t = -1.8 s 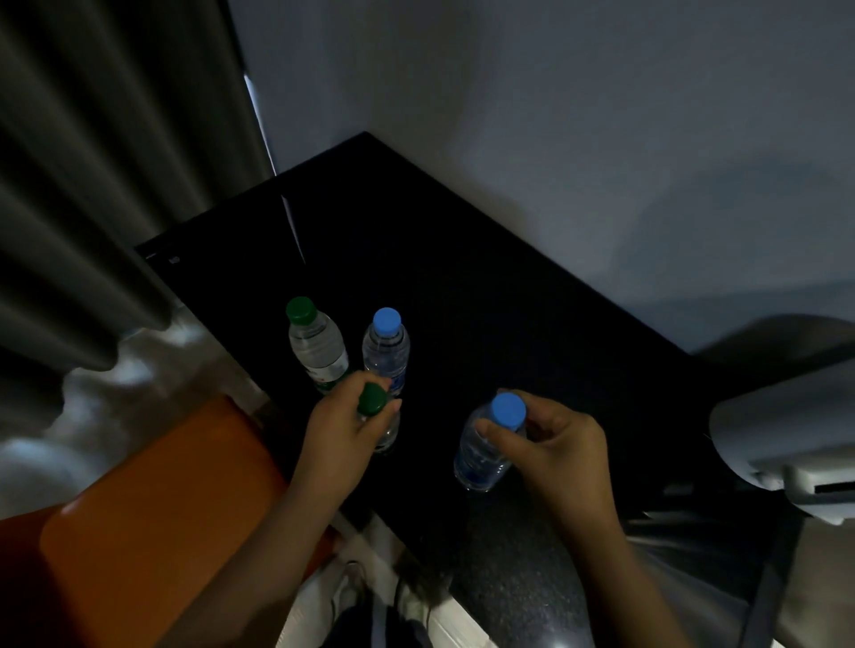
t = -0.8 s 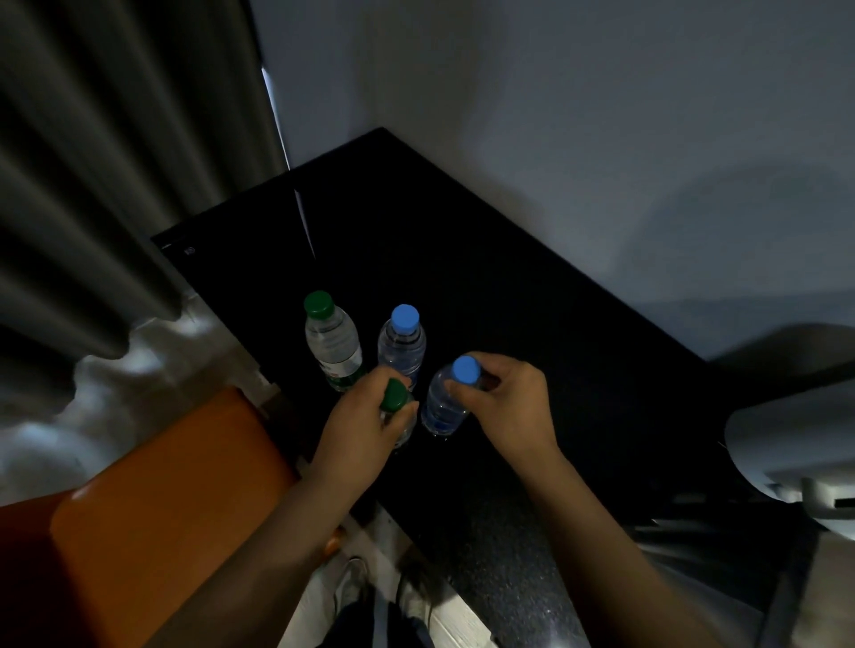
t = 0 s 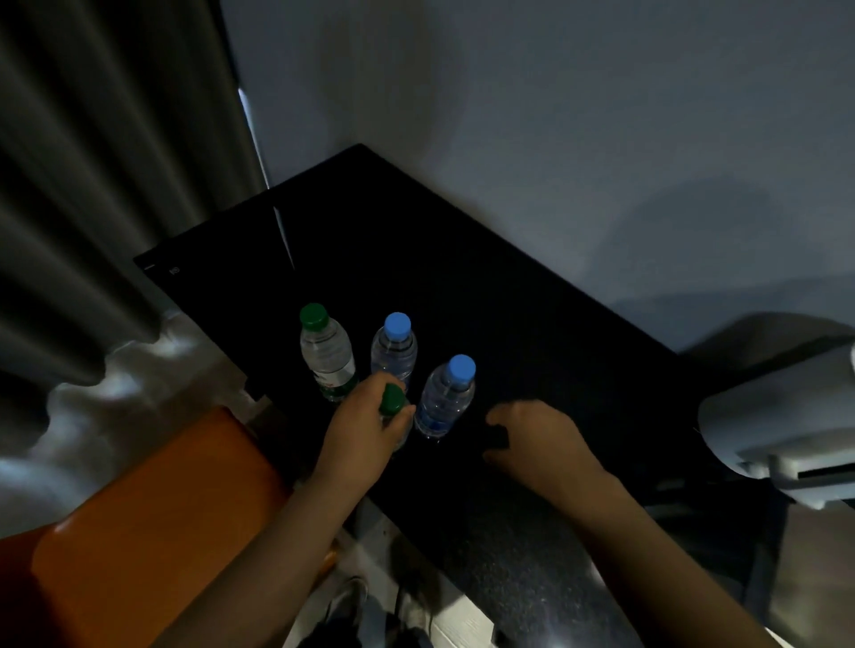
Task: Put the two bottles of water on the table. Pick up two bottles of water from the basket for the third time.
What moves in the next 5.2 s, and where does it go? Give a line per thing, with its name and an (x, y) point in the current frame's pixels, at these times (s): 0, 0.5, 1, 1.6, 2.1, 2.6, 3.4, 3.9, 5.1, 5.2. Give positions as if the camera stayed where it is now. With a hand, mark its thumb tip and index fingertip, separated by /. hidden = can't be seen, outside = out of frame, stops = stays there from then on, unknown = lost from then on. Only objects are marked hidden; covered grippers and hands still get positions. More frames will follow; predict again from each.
green-capped water bottle: (395, 420) (397, 436) (399, 457) hidden hidden hidden hidden hidden hidden hidden
left hand: (412, 404)/(403, 393) (443, 454)/(452, 410) outside unknown
right hand: (482, 451)/(487, 422) (510, 534)/(522, 516) outside unknown

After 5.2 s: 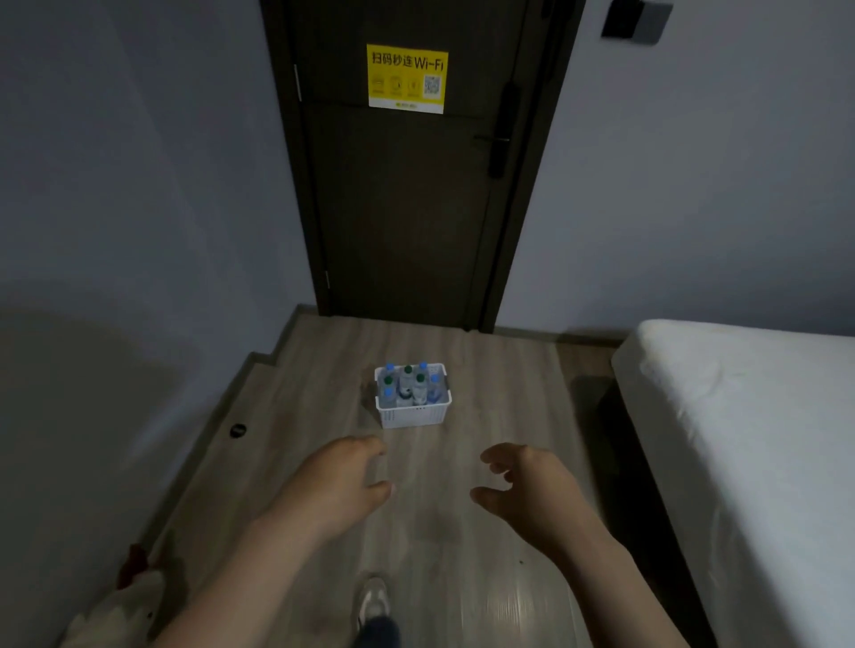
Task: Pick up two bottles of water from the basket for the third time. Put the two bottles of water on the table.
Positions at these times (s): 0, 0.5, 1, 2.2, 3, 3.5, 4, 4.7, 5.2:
blue-capped water bottle: hidden hidden hidden (390, 394) (390, 394) (389, 395) (390, 394) (398, 360) (395, 334)
green-capped water bottle: (419, 390) (419, 390) (419, 390) (419, 390) (419, 390) (419, 389) (419, 390) (420, 352) (422, 328)
left hand: (399, 478)/(390, 440) (392, 323)/(388, 313) (418, 270)/(410, 267) (388, 364)/(385, 361) (391, 394)/(387, 382) (393, 397)/(390, 389) (395, 394)/(392, 388) (400, 350)/(398, 346) (397, 319)/(398, 318)
right hand: (467, 491)/(476, 451) (444, 341)/(451, 324) (457, 277)/(459, 268) (423, 359)/(424, 356) (419, 382)/(420, 372) (416, 381)/(418, 374) (418, 382)/(418, 377) (423, 336)/(423, 333) (425, 308)/(422, 309)

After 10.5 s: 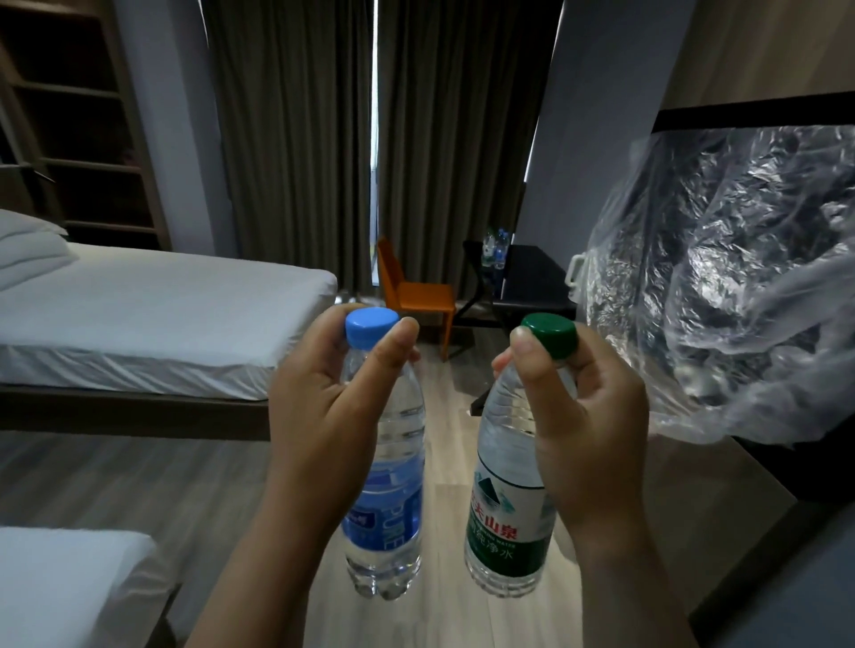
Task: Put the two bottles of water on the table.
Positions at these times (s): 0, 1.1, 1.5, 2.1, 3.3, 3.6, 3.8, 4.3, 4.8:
blue-capped water bottle: (385, 457) (370, 221) (405, 197) (408, 178) (460, 184) (466, 184) (468, 185) (484, 210) (496, 228)
green-capped water bottle: (514, 461) (415, 248) (439, 216) (433, 199) (474, 198) (479, 196) (481, 196) (495, 213) (507, 221)
left hand: (403, 325)/(411, 340) (384, 199)/(388, 209) (413, 178)/(415, 187) (419, 170)/(421, 177) (468, 184)/(468, 188) (476, 189)/(476, 190) (480, 192)/(479, 194) (490, 219)/(492, 218) (498, 237)/(500, 235)
right hand: (529, 335)/(509, 351) (418, 203)/(416, 212) (441, 178)/(439, 187) (437, 174)/(436, 179) (478, 186)/(478, 187) (485, 189)/(486, 190) (487, 194)/(489, 195) (498, 220)/(500, 218) (508, 233)/(509, 227)

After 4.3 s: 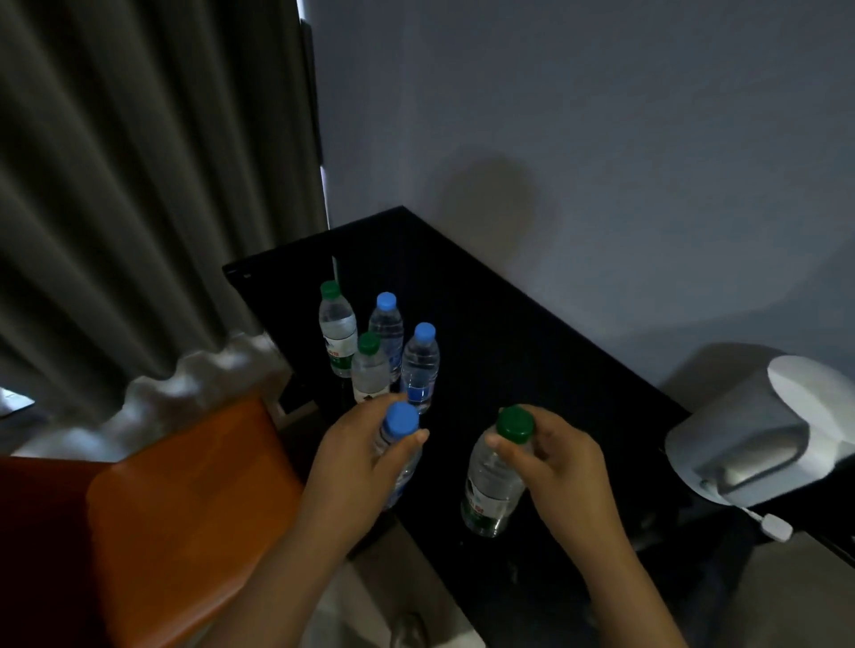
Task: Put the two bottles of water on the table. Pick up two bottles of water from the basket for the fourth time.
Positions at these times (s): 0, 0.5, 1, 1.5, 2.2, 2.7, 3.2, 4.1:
blue-capped water bottle: (398, 457) (431, 400) (423, 388) (423, 385) (421, 385) (402, 414) (402, 414) hidden
green-capped water bottle: (497, 473) (509, 399) (491, 383) (470, 378) (468, 392) (464, 397) (464, 397) hidden
left hand: (423, 432)/(418, 399) (436, 401)/(433, 379) (428, 387)/(423, 372) (428, 383)/(421, 366) (429, 381)/(421, 367) (443, 385)/(441, 353) (507, 485)/(521, 449) unknown
right hand: (486, 439)/(490, 428) (495, 406)/(499, 388) (484, 394)/(486, 371) (466, 385)/(469, 360) (470, 406)/(483, 369) (513, 465)/(527, 437) (573, 598)/(607, 574) unknown

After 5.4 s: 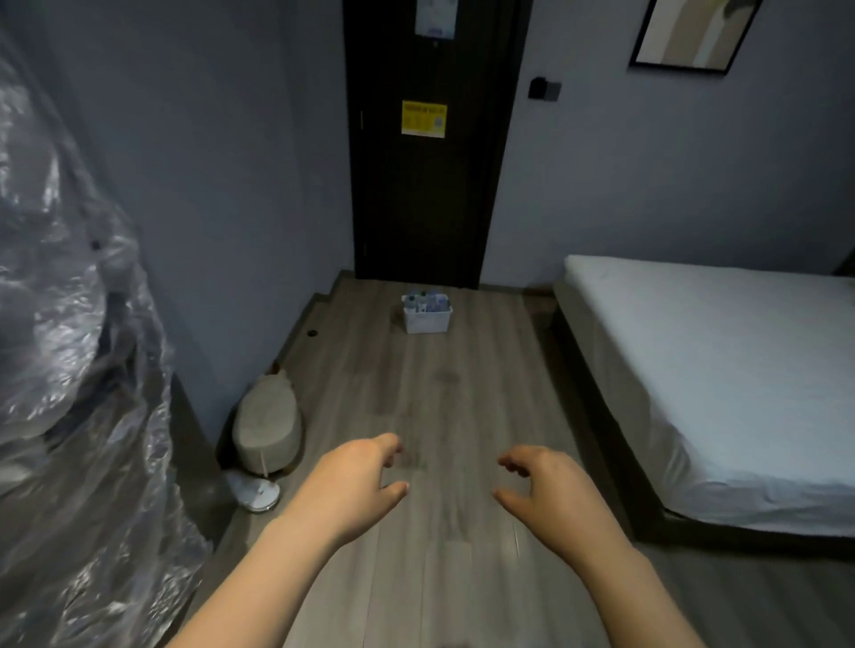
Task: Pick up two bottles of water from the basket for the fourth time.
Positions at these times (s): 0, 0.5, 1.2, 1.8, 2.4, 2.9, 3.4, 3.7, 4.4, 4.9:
left hand: (414, 474)/(406, 441) (447, 357)/(441, 340) (429, 263)/(428, 256) (440, 223)/(436, 221) (425, 201)/(424, 199) (425, 193)/(423, 194) (430, 199)/(427, 200) (425, 213)/(422, 214) (414, 280)/(411, 279) (416, 298)/(414, 294)
right hand: (491, 485)/(491, 450) (501, 359)/(502, 340) (468, 264)/(470, 257) (470, 222)/(471, 218) (450, 205)/(451, 202) (449, 201)/(449, 200) (454, 202)/(454, 203) (449, 215)/(449, 216) (429, 275)/(429, 274) (424, 294)/(424, 288)

